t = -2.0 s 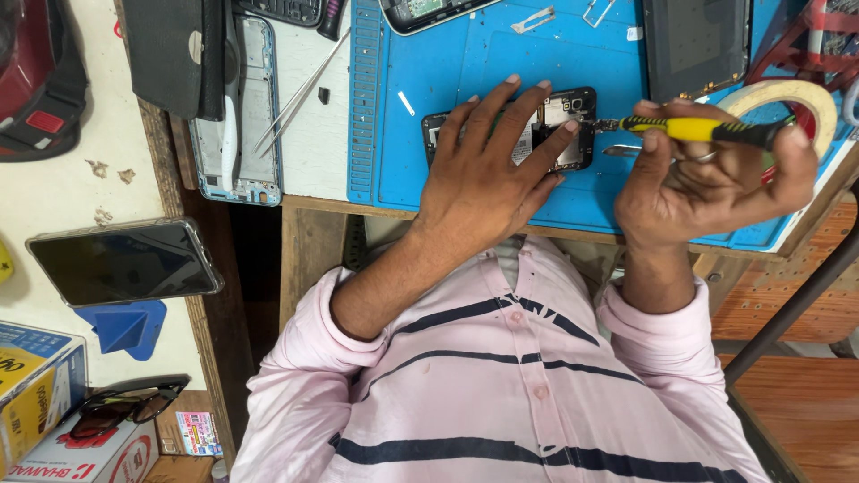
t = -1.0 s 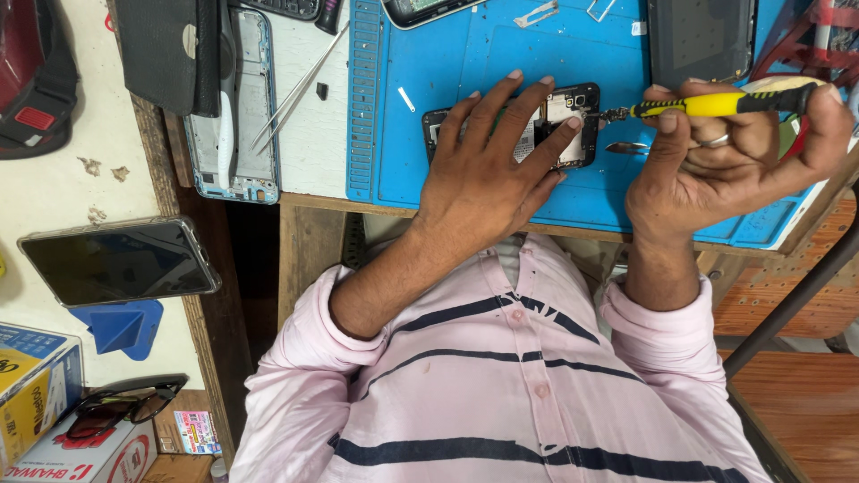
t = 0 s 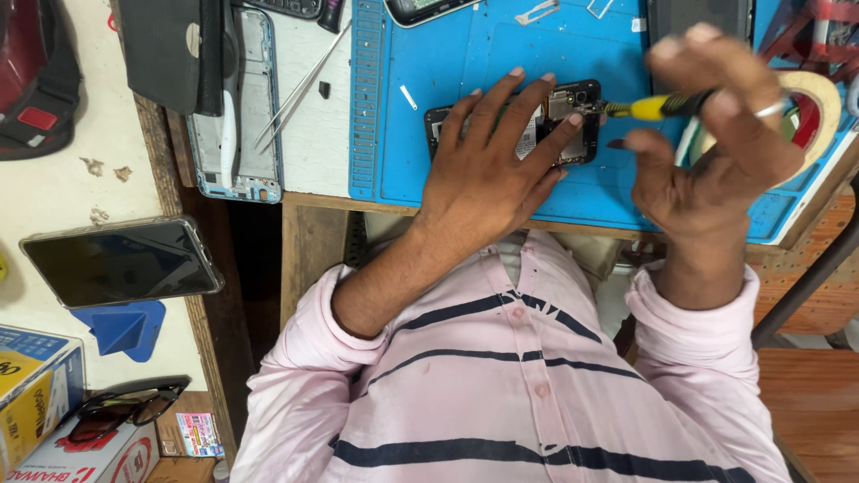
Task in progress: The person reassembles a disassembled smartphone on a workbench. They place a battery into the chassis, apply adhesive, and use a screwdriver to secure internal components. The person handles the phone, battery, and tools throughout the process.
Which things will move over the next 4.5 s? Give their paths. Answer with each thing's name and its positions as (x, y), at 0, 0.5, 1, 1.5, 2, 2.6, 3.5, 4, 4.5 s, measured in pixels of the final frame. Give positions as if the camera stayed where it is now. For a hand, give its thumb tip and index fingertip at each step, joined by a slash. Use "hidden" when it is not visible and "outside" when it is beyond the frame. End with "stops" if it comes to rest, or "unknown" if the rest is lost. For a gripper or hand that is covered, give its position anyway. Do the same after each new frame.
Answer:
yellow and black screwdriver: (652, 107) (660, 103) (657, 107) (653, 104) (654, 105) (654, 101) (744, 8) (678, 57) (673, 97)
left hand: (559, 175)/(573, 120) (557, 174)/(572, 121) (557, 172)/(569, 121) (554, 170)/(556, 128) (553, 169)/(555, 128) (550, 173)/(554, 127) (540, 166)/(544, 119) (537, 155)/(532, 137) (529, 147)/(532, 139)
right hand: (608, 134)/(748, 102) (626, 118)/(777, 82) (629, 115)/(783, 74) (628, 124)/(774, 67) (616, 128)/(768, 76) (632, 119)/(765, 84) (703, 10)/outside (643, 63)/(760, 27) (630, 110)/(756, 81)

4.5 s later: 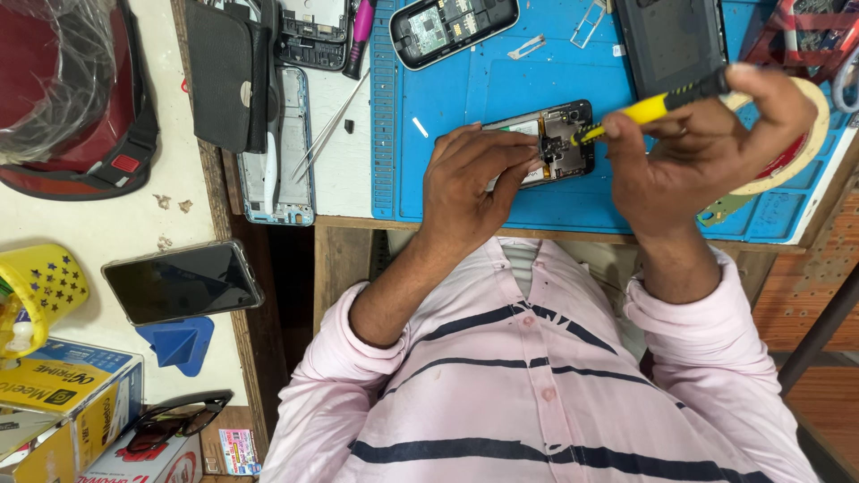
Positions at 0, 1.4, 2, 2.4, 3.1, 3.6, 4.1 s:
yellow and black screwdriver: (648, 109) (609, 100) (658, 74) (638, 85) (622, 148) (632, 130) (619, 95)
left hand: (530, 161)/(532, 154) (550, 179)/(546, 126) (534, 171)/(524, 142) (529, 167)/(525, 156) (528, 165)/(523, 156) (537, 175)/(527, 135) (548, 183)/(543, 137)
right hand: (614, 123)/(715, 90) (580, 118)/(671, 91) (642, 82)/(725, 39) (629, 96)/(705, 56) (591, 162)/(701, 133) (602, 141)/(716, 122) (593, 103)/(683, 81)

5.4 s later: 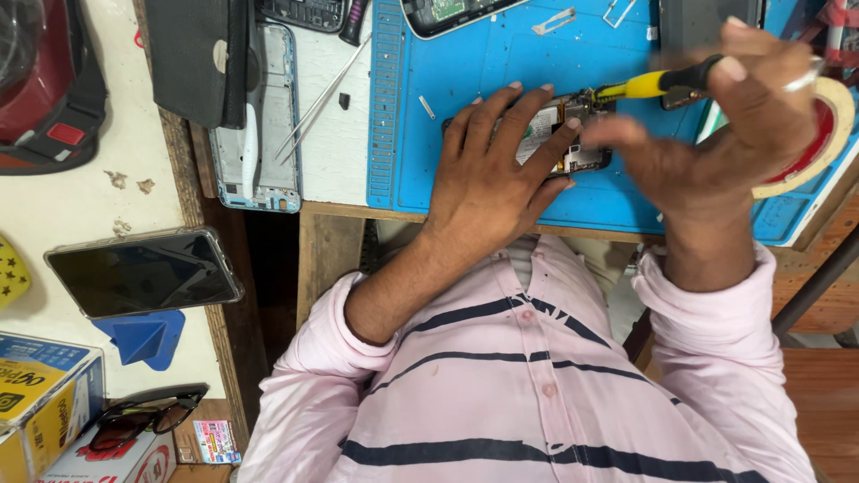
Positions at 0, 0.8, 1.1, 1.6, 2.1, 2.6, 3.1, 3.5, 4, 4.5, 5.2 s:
yellow and black screwdriver: (647, 85) (645, 86) (631, 93) (638, 90) (639, 96) (645, 92) (639, 98) (625, 109) (629, 110) (766, 98) (775, 17)
right hand: (585, 142)/(722, 79) (589, 135)/(708, 86) (601, 125)/(712, 71) (596, 133)/(701, 81) (590, 140)/(702, 91) (590, 133)/(714, 80) (593, 125)/(681, 81) (598, 125)/(683, 88) (590, 125)/(695, 84) (734, 112)/outside (747, 30)/outside

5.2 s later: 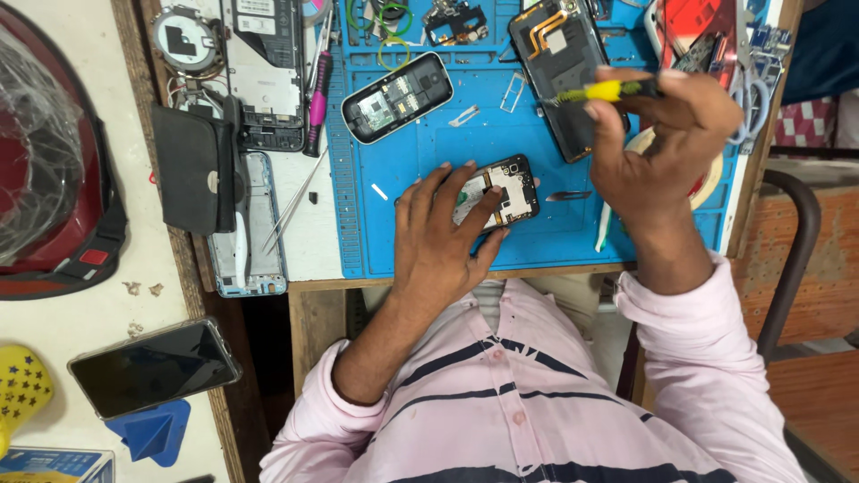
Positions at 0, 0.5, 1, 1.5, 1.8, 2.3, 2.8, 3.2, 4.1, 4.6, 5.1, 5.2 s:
yellow and black screwdriver: (604, 90) (550, 47) (541, 131) (525, 179) (525, 185) (525, 198) (532, 200) (528, 203) (530, 205) (531, 197) stops
opened smartphone with white battery: (472, 199) (469, 200) (477, 206) (465, 200) (463, 201) (455, 201) (452, 194) (450, 190) (449, 187) (467, 179) stops
left hand: (503, 233)/(496, 192) (500, 234)/(495, 192) (479, 220)/(467, 181) (449, 203)/(448, 187) (449, 204)/(448, 191) (448, 205)/(449, 191) (446, 200)/(444, 190) (444, 200)/(442, 191) (445, 195)/(444, 184) (487, 172)/(488, 155) (484, 175)/(483, 160) (482, 176)/(482, 160)
right hand: (594, 99)/(668, 79) (545, 56)/(598, 23) (539, 147)/(597, 112) (521, 191)/(570, 168) (520, 197)/(571, 174) (517, 211)/(569, 192) (519, 210)/(572, 194) (517, 213)/(569, 196) (518, 215)/(568, 201) (522, 209)/(570, 196) stops

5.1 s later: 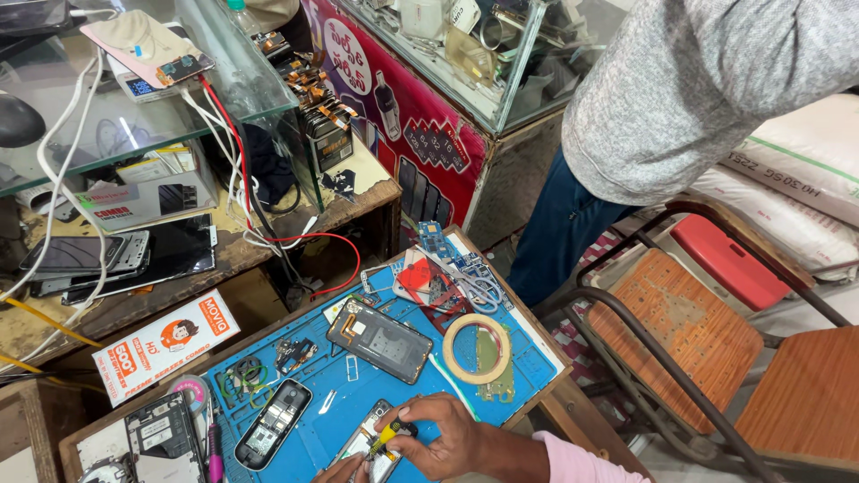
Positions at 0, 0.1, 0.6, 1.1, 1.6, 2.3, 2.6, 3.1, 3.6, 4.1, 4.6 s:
opened smartphone with white battery: (366, 447) (366, 447) (368, 451) (368, 455) (367, 456) (359, 466) (361, 468) (361, 462) (364, 455) (360, 456) (364, 448)
left hand: (380, 433)/(373, 422) (380, 435)/(373, 423) (374, 450)/(367, 441) (369, 459)/(363, 455) (369, 465)/(364, 458) (364, 471)/(362, 464) (366, 473)/(363, 466) (368, 477)/(367, 468) (367, 478)/(363, 470) (363, 470)/(359, 461) (383, 447)/(370, 420)
right hand: (392, 444)/(407, 412) (390, 445)/(406, 414) (389, 448)/(407, 418) (389, 448)/(406, 418) (393, 445)/(412, 411) (385, 457)/(407, 407) (385, 458)/(410, 409) (384, 459)/(412, 409) (380, 461)/(406, 405) (371, 460)/(400, 401) (378, 450)/(409, 392)

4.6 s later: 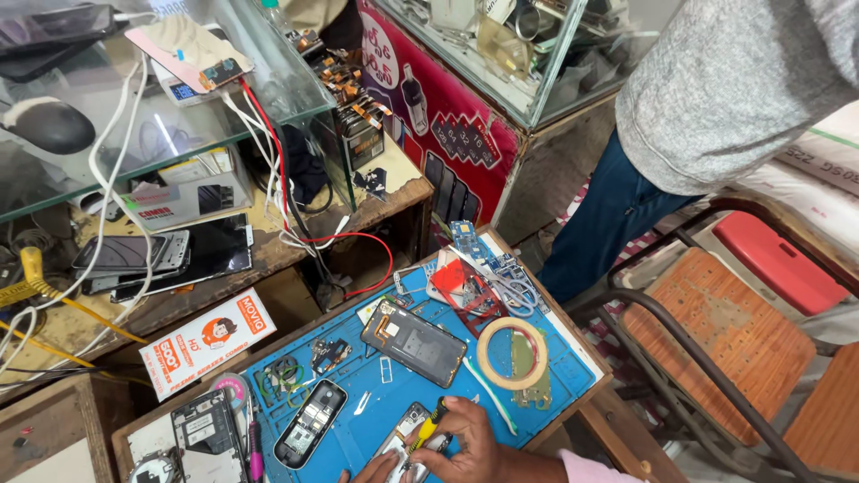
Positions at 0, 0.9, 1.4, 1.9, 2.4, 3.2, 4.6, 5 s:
yellow and black screwdriver: (427, 429) (503, 390) (471, 386) (474, 403) (450, 417) (417, 434) (422, 448) (421, 447)
opened smartphone with white battery: (401, 451) (400, 464) (400, 464) (398, 465) (397, 466) (396, 469) (400, 459) (401, 459)
left hand: (420, 450)/(406, 423) (427, 478)/(406, 460) (439, 482)/(420, 445) (431, 481)/(432, 458) (430, 481)/(431, 457) outside/(427, 455) outside/(420, 464) outside/(420, 466)
right hand: (418, 456)/(449, 399) (485, 405)/(538, 364) (459, 399)/(508, 358) (457, 414)/(503, 375) (438, 435)/(472, 392) (418, 451)/(425, 413) (421, 462)/(425, 440) (418, 463)/(427, 442)

